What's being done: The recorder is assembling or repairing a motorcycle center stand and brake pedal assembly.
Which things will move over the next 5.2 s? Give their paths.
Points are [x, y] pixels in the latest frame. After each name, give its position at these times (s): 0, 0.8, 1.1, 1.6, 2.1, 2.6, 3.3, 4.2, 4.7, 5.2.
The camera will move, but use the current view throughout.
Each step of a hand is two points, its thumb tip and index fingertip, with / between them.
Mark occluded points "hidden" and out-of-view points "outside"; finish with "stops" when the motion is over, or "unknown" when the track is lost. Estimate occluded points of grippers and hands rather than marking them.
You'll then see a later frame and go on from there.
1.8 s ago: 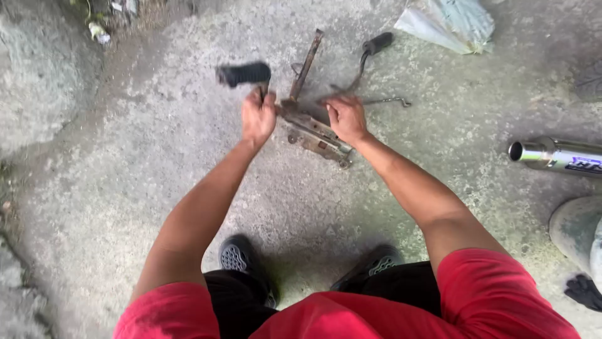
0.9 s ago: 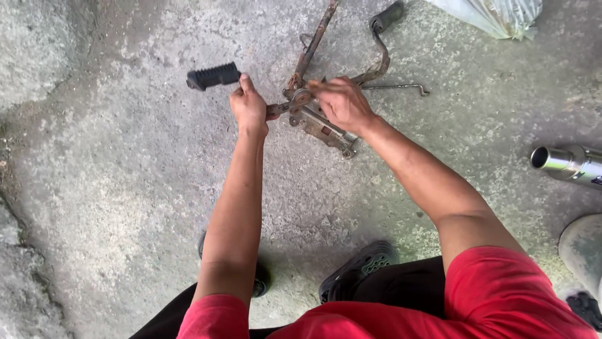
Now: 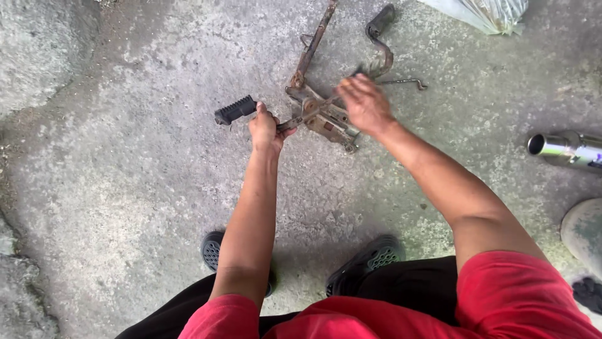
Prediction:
rusty footrest bar with black rubber pegs: [320, 107] [328, 121] [348, 123] [351, 123] [348, 125] [348, 125] [343, 114] [326, 95] [332, 111] [331, 120]
small blue-green sandpaper piece: [357, 73] [350, 87] [379, 80] [360, 112] [355, 119] [371, 102] [364, 87] [334, 76] hidden hidden
left hand: [256, 101]/[271, 112] [289, 134]/[296, 135] [301, 139]/[292, 144] [331, 155]/[316, 152] [331, 155]/[318, 152] [334, 154]/[318, 155] [329, 146]/[313, 153] [315, 124]/[295, 139] [309, 139]/[290, 140] [307, 142]/[295, 145]
right hand: [339, 96]/[330, 87] [354, 109]/[336, 95] [378, 117]/[363, 90] [359, 134]/[346, 121] [363, 131]/[349, 121] [390, 116]/[375, 108] [379, 111]/[357, 94] [357, 96]/[330, 85] [358, 117]/[343, 97] [347, 124]/[335, 108]

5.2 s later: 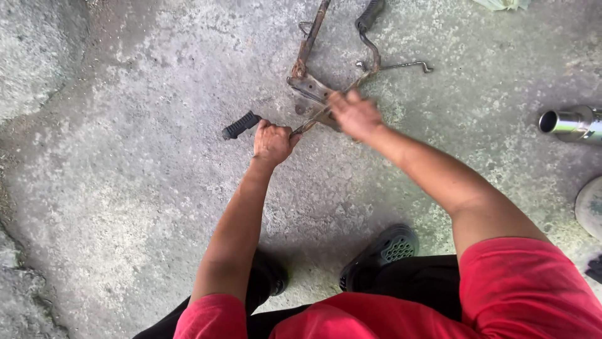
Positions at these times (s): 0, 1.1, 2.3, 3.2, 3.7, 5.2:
rusty footrest bar with black rubber pegs: [325, 111] [327, 107] [333, 91] [323, 93] [326, 96] [313, 53]
left hand: [301, 135]/[289, 138] [288, 123]/[284, 125] [287, 122]/[284, 125] [297, 114]/[284, 113] [301, 119]/[287, 118] [297, 85]/[285, 100]
right hand: [341, 115]/[329, 100] [346, 111]/[332, 92] [340, 107]/[326, 87] [352, 78]/[355, 67] [339, 96]/[328, 82] [335, 59]/[308, 41]

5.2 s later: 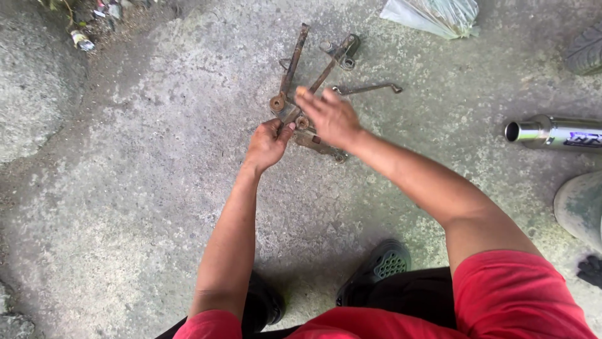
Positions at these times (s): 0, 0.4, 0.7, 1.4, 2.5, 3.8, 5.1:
rusty footrest bar with black rubber pegs: [307, 96] [301, 100] [293, 97] [294, 99] [302, 116] [303, 121] [304, 125]
small blue-green sandpaper piece: hidden hidden hidden hidden [278, 134] [285, 137] [313, 97]
left hand: [294, 125]/[284, 138] [291, 125]/[283, 138] [285, 115]/[286, 134] [274, 122]/[281, 133] [283, 147]/[281, 148] [287, 147]/[277, 162] [288, 149]/[279, 166]
right hand: [327, 99]/[302, 86] [327, 104]/[295, 90] [323, 100]/[294, 81] [318, 87]/[297, 77] [285, 132]/[278, 124] [286, 133]/[281, 139] [312, 104]/[305, 104]

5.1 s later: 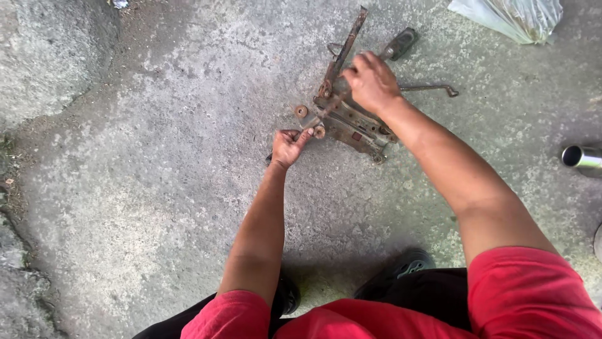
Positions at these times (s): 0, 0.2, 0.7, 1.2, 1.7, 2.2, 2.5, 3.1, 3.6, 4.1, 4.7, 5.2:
rusty footrest bar with black rubber pegs: [331, 106] [331, 102] [330, 94] [336, 89] [334, 92] [341, 87] [343, 92] [339, 96] [343, 97] [351, 106] [347, 107] [345, 110]
small blue-green sandpaper piece: [346, 77] [326, 103] [378, 44] [386, 39] [357, 65] [389, 46] [389, 52] [373, 57] [375, 67] [388, 72] [385, 70] [368, 79]
left hand: [311, 129]/[300, 146] [309, 127]/[300, 143] [334, 111]/[315, 80] [328, 101]/[320, 101] [328, 104]/[320, 104] [330, 101]/[323, 99] [332, 109]/[322, 111] [333, 109]/[318, 114] [337, 109]/[320, 115] [340, 116]/[324, 119] [344, 117]/[330, 116] [334, 120]/[327, 127]
right hand: [344, 85]/[337, 84] [341, 98]/[335, 93] [379, 44]/[384, 36] [372, 59]/[387, 45] [357, 72]/[363, 47] [381, 59]/[393, 42] [378, 71]/[389, 51] [377, 78]/[377, 51] [375, 75]/[378, 52] [388, 90]/[392, 59] [385, 96]/[378, 66] [375, 98]/[371, 75]

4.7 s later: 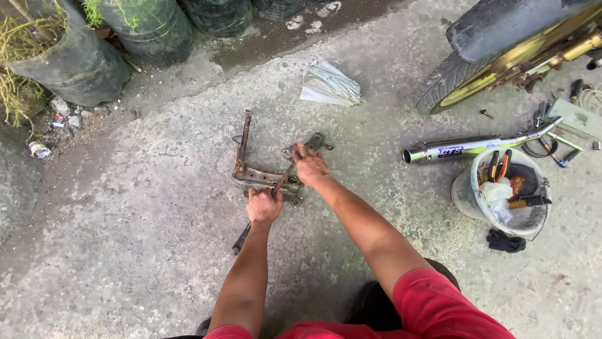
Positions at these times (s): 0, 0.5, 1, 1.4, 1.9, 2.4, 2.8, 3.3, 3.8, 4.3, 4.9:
rusty footrest bar with black rubber pegs: [280, 183] [279, 185] [275, 184] [278, 184] [281, 174] [280, 172] [280, 169] [276, 170] [277, 169] [264, 166] [261, 165]
small blue-green sandpaper piece: [296, 151] [287, 160] [281, 165] [289, 161] hidden hidden hidden [288, 147] [286, 147] [278, 153] [267, 139]
left hand: [281, 190]/[270, 194] [274, 195]/[271, 204] [265, 198]/[260, 202] [257, 186]/[256, 199] [260, 184]/[256, 201] [259, 182]/[257, 196] [258, 179]/[257, 192] [257, 179]/[255, 192] [256, 177]/[255, 191] [255, 171]/[261, 186] [253, 172]/[260, 188]
right hand: [303, 166]/[291, 150] [297, 170]/[289, 157] [287, 181]/[283, 170] [295, 176]/[287, 163] [284, 183]/[279, 172] [286, 182]/[274, 169] [289, 180]/[272, 167] [304, 169]/[287, 147] [307, 169]/[285, 148] [289, 167]/[281, 143] [290, 168]/[269, 145]

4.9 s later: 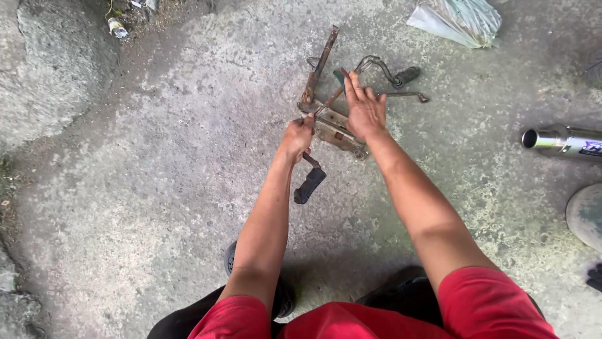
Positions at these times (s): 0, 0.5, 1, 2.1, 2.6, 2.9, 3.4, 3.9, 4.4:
rusty footrest bar with black rubber pegs: [323, 108] [333, 111] [337, 118] [336, 125] [337, 125] [331, 131] [337, 136] [337, 138] [333, 124]
small blue-green sandpaper piece: [340, 77] [320, 118] [319, 120] hidden hidden hidden hidden hidden [322, 111]
left hand: [312, 114]/[314, 134] [319, 128]/[307, 130] [323, 124]/[315, 145] [317, 121]/[304, 123] [275, 116]/[277, 116] [300, 126]/[299, 115] [292, 119]/[290, 112] [262, 110]/[272, 118] [276, 111]/[285, 116]
right hand: [356, 120]/[339, 85] [342, 131]/[327, 100] [328, 143]/[322, 118] [328, 141]/[328, 114] [334, 143]/[322, 129] [329, 140]/[316, 128] [341, 145]/[323, 127] [328, 150]/[316, 130] [325, 142]/[324, 116]

